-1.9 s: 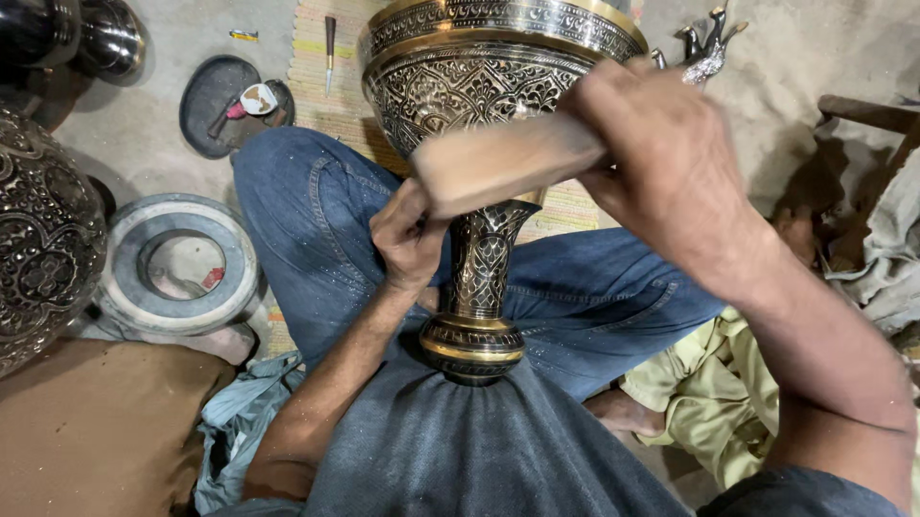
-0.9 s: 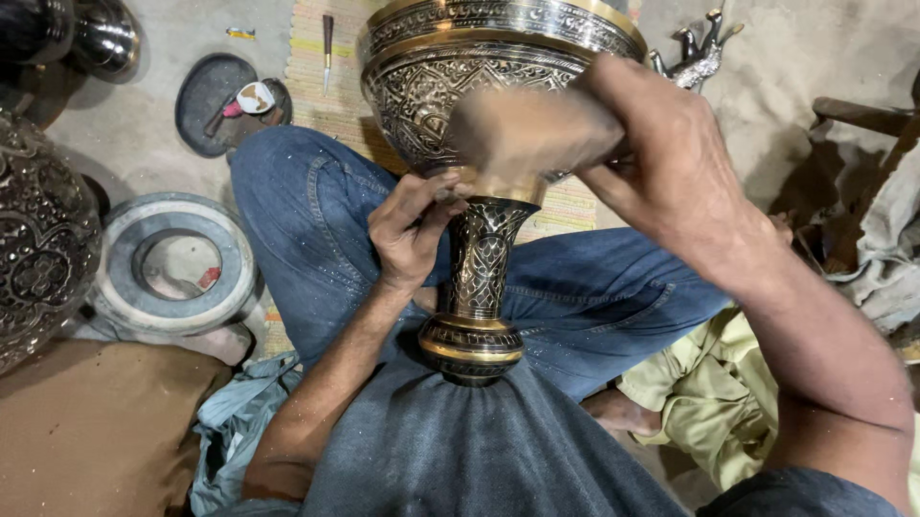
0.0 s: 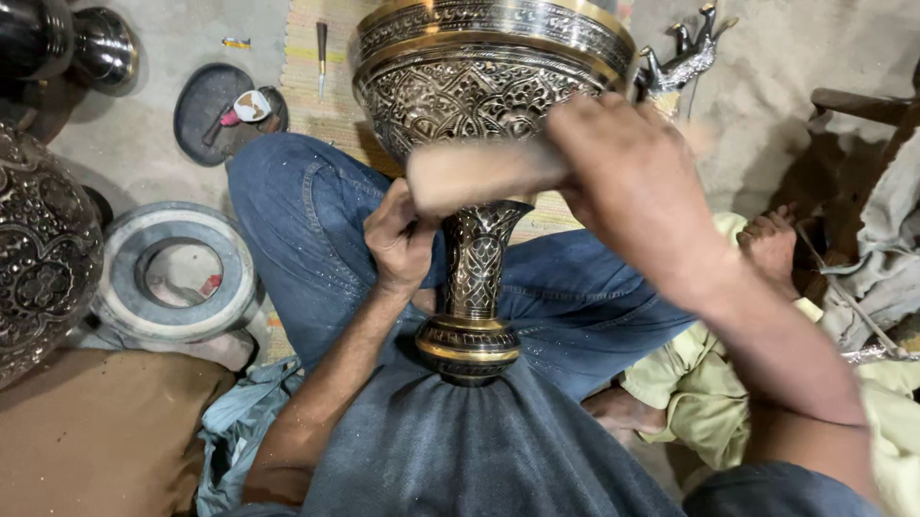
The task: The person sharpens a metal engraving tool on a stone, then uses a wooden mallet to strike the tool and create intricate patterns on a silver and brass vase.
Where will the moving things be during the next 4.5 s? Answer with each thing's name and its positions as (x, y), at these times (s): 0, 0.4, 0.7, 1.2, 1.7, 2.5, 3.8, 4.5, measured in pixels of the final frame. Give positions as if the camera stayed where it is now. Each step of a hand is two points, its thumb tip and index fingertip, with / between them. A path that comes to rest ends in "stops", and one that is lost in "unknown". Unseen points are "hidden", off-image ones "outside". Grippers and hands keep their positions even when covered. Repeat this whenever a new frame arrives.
engraved silver and brass vase: (484, 136) (491, 148) (488, 142) (490, 148) (493, 150) (471, 149) (545, 129) (545, 129)
wooden mallet stick: (553, 161) (533, 278) (528, 283) (548, 243) (656, 93) (590, 163) (545, 191) (598, 203)
small metal engraving chisel: (438, 226) (428, 244) (426, 244) (417, 233) (386, 106) outside (535, 179) (548, 181)
left hand: (438, 201)/(437, 189) (426, 243)/(436, 239) (434, 257)/(440, 254) (415, 235)/(420, 228) (388, 120)/(383, 108) outside (524, 207)/(525, 171) (539, 208)/(542, 174)
right hand: (582, 167)/(562, 136) (504, 283)/(499, 272) (497, 299)/(495, 279) (524, 267)/(530, 234) (622, 97)/(646, 76) (590, 131)/(577, 132) (525, 203)/(552, 168) (565, 223)/(582, 215)

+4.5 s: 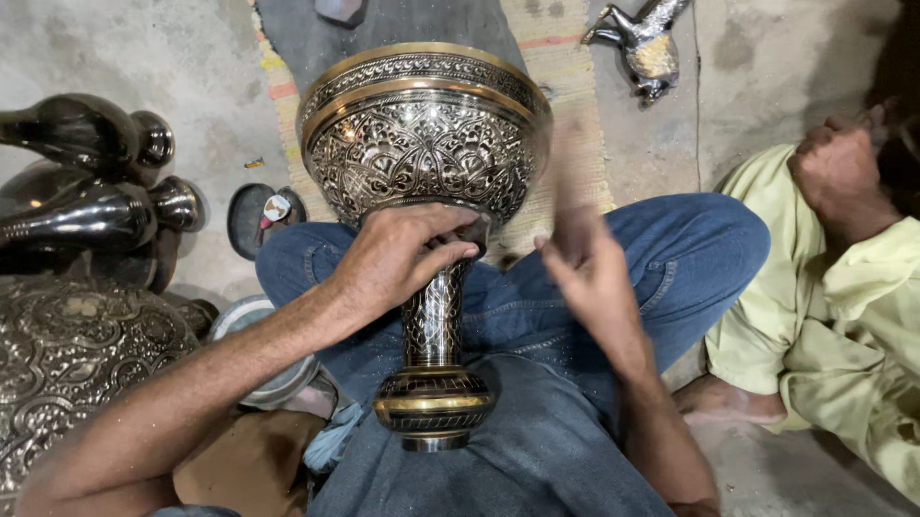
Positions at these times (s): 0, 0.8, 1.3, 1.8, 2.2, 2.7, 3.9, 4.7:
wooden mallet stick: (572, 215) (557, 251) (592, 236) (542, 252) (573, 258) (542, 256) (596, 262) (551, 271)
small metal engraving chisel: (476, 227) (481, 229) (483, 232) (475, 236) (482, 237) (473, 245) (487, 249) (479, 255)
left hand: (472, 256)/(472, 222) (470, 258)/(475, 223) (472, 258)/(475, 227) (472, 259)/(479, 227) (472, 261)/(482, 226) (470, 266)/(474, 237) (473, 274)/(483, 242) (471, 276)/(489, 240)
right hand: (543, 248)/(561, 233) (548, 273)/(566, 249) (549, 267)/(572, 241) (546, 273)/(564, 254) (544, 272)/(563, 250) (546, 273)/(566, 247) (550, 279)/(569, 262) (549, 291)/(568, 268)

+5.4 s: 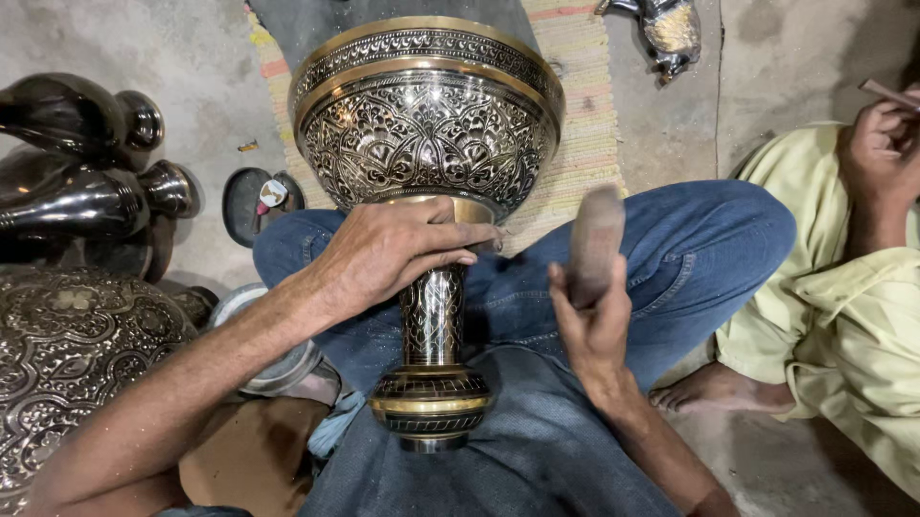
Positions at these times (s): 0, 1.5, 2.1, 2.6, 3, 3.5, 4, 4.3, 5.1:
wooden mallet stick: (594, 256) (498, 171) (523, 146) (524, 157) (514, 181) (527, 150) (519, 162) (517, 195) (517, 202)
small metal engraving chisel: (492, 240) (412, 203) (415, 198) (415, 198) (410, 208) (419, 198) (417, 198) (407, 212) (404, 216)
left hand: (465, 269)/(483, 238) (413, 229)/(411, 188) (418, 231)/(415, 184) (418, 232)/(416, 188) stops
right hand: (558, 276)/(581, 258) (518, 205)/(508, 146) (521, 175)/(526, 138) (531, 196)/(531, 156) (531, 198)/(535, 164) (521, 201)/(533, 168) (528, 206)/(535, 174) (529, 208)/(536, 172) (528, 217)/(540, 185)

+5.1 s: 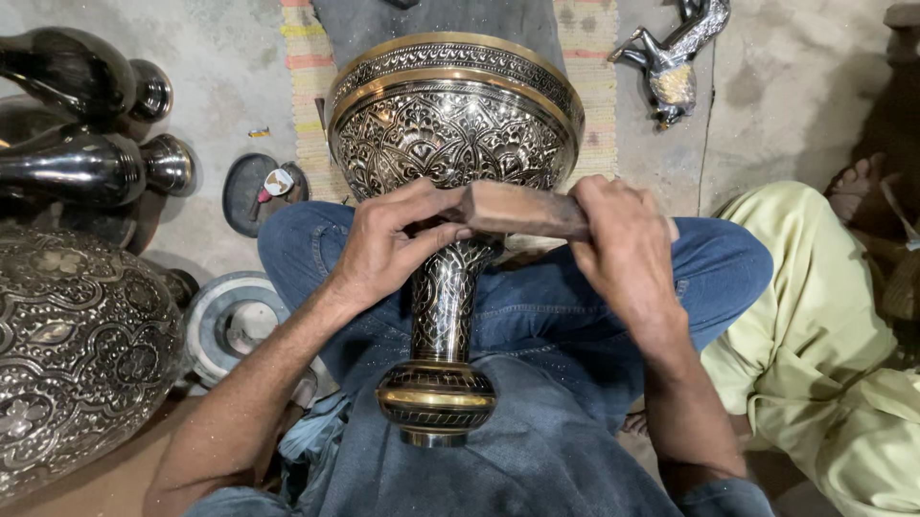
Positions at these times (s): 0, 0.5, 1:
wooden mallet stick: (561, 215) (575, 203) (557, 219)

